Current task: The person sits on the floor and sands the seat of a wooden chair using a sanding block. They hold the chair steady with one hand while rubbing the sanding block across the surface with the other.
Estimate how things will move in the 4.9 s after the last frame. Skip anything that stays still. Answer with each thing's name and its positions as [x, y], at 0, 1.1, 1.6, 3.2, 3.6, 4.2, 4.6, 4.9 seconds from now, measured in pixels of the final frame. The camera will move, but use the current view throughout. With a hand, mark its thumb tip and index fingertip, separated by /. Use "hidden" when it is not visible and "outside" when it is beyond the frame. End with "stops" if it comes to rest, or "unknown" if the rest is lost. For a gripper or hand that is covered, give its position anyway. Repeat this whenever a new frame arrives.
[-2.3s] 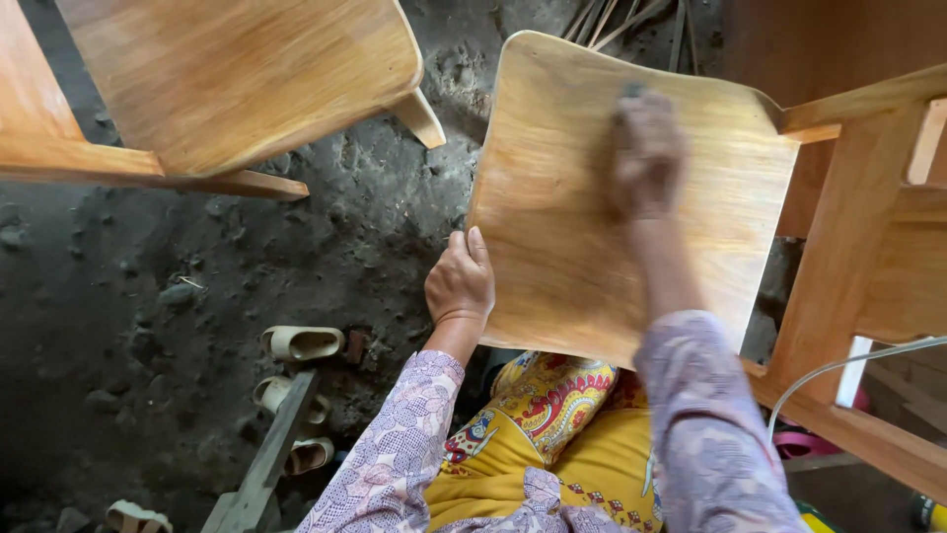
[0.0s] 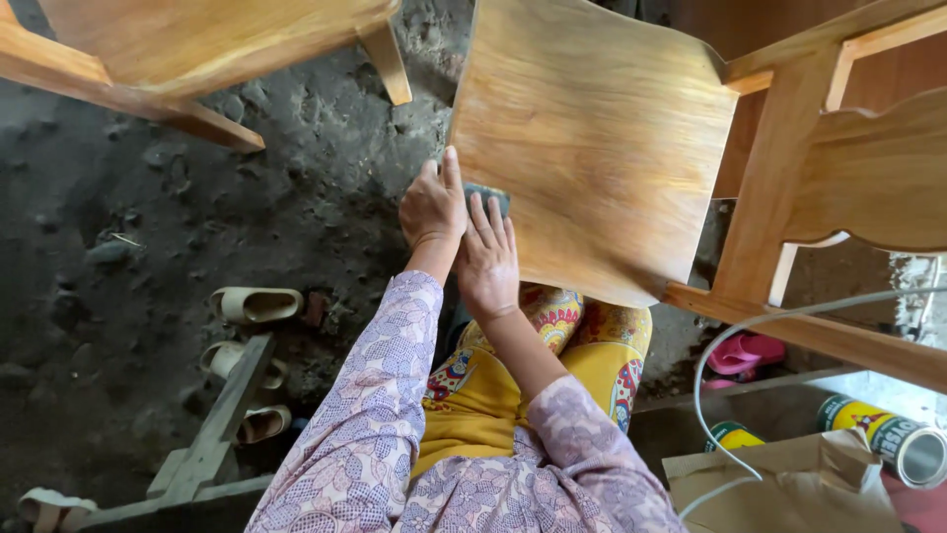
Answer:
blue-gray sanding block: [487, 201] [507, 236] [650, 252] [634, 188] [519, 163] [485, 116] [665, 119] [695, 113]
right hand: [462, 247]/[458, 206] [482, 261]/[479, 233] [638, 263]/[649, 242] [632, 189]/[631, 195] [517, 188]/[504, 162] [459, 149]/[461, 115] [650, 133]/[655, 107] [676, 119]/[693, 97]

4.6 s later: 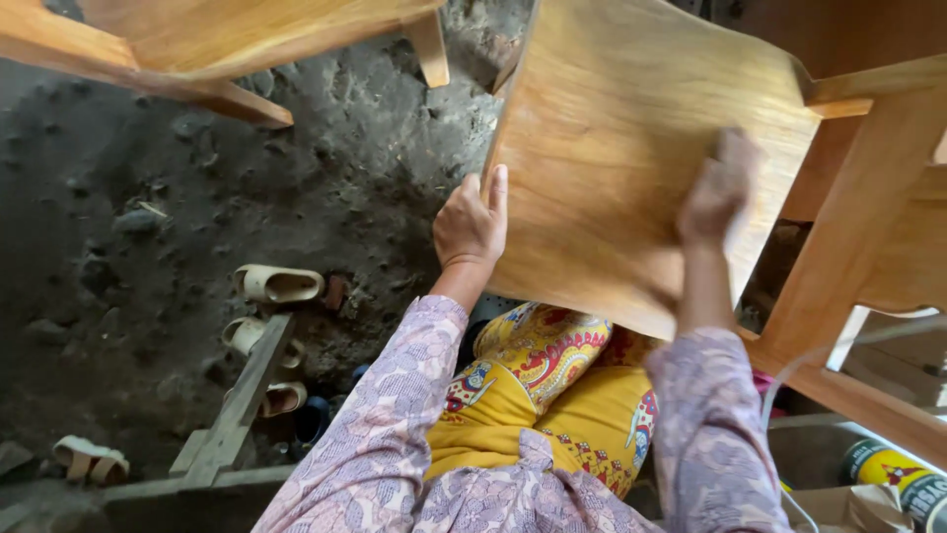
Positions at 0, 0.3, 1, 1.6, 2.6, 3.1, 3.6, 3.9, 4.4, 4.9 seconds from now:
blue-gray sanding block: [732, 145] [765, 136] [686, 23] [629, 220] [550, 280] [619, 301] [552, 295] [563, 293] [623, 311] [601, 304]
wooden chair with carved backrest: [700, 181] [701, 171] [709, 168] [712, 194] [731, 260] stops
left hand: [503, 173]/[483, 198] [508, 174]/[484, 198] [508, 173]/[481, 196] [510, 175]/[479, 180] [543, 294]/[541, 288] [621, 326]/[637, 313] [547, 318]/[571, 308] [569, 318]/[582, 302] [616, 342]/[636, 329] [608, 326]/[623, 320]
right hand: [713, 160]/[723, 130] [741, 140]/[765, 117] [662, 51]/[677, 11] [616, 240]/[624, 220] [659, 362]/[654, 348] [766, 434]/[754, 404] [774, 433]/[758, 398] [788, 440]/[759, 390] [793, 447]/[770, 395] [785, 434]/[762, 386]

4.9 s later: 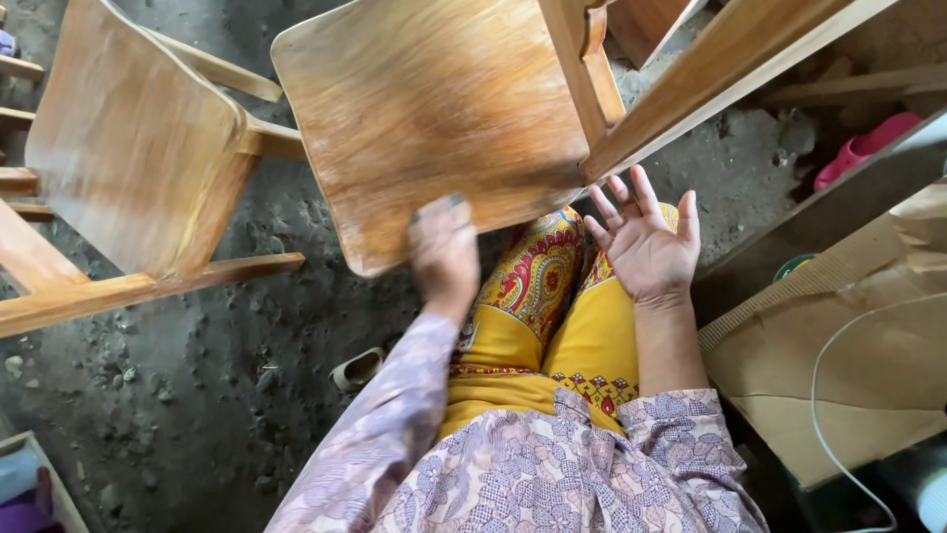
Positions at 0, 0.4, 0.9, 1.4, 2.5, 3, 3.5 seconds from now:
blue-gray sanding block: [441, 210] [485, 183] [407, 212] [507, 146] [467, 118] [389, 167] [541, 86]
left hand: [472, 223]/[471, 209] [508, 205]/[513, 187] [438, 220]/[431, 204] [523, 172]/[530, 147] [483, 145]/[482, 117] [392, 197]/[377, 185] [547, 114]/[550, 91]
right hand: [695, 196]/[636, 170] [689, 197]/[632, 172] [651, 191]/[625, 173] [657, 190]/[625, 173] [643, 183]/[627, 173] [631, 177]/[610, 171] [635, 181]/[616, 187]

